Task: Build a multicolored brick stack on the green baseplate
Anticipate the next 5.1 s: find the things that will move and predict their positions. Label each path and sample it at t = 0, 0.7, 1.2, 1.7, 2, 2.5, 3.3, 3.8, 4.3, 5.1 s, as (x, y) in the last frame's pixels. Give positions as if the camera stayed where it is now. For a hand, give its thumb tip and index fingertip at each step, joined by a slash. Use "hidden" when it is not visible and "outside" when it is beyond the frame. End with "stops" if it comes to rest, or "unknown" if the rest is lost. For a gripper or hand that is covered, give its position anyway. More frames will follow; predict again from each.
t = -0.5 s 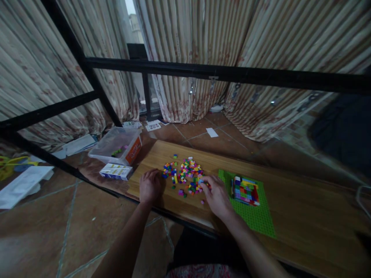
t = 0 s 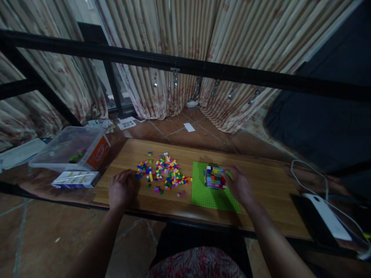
small pink brick: (179, 195) (179, 195) (179, 195) (179, 195) (179, 195) (179, 195) (179, 195) (182, 184) (185, 187) (190, 190)

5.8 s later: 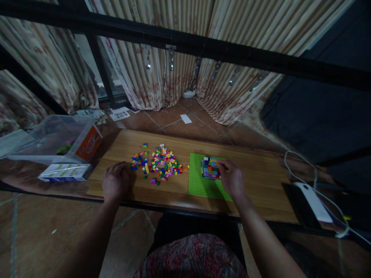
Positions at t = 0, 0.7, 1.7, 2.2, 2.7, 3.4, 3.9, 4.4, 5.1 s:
small pink brick: (217, 163) (209, 161) (210, 161) (210, 161) (210, 161) hidden hidden hidden hidden
small orange brick: (185, 169) (185, 169) (185, 169) (185, 169) (185, 169) (185, 169) (185, 169) (185, 169) (211, 163)
right hand: (220, 164)/(215, 164) (211, 162)/(208, 163) (212, 161)/(212, 160) (211, 160)/(211, 161) (211, 160)/(211, 161) (216, 157)/(214, 159) (190, 172)/(185, 172) (186, 173)/(184, 175) (213, 162)/(210, 162)

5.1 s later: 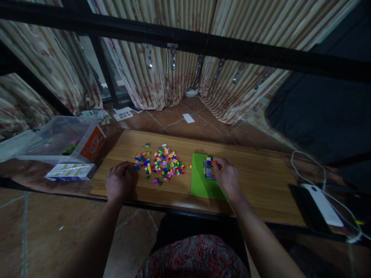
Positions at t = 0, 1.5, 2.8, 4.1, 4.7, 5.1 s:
right hand: (215, 162)/(213, 162) (214, 164)/(213, 162) (215, 164)/(213, 164) (215, 161)/(215, 158) (197, 171)/(193, 170) (182, 175)/(179, 175)

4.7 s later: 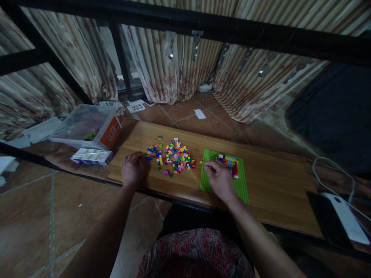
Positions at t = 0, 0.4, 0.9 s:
right hand: (209, 167)/(205, 165) (193, 169)/(189, 169) (178, 175)/(176, 175)

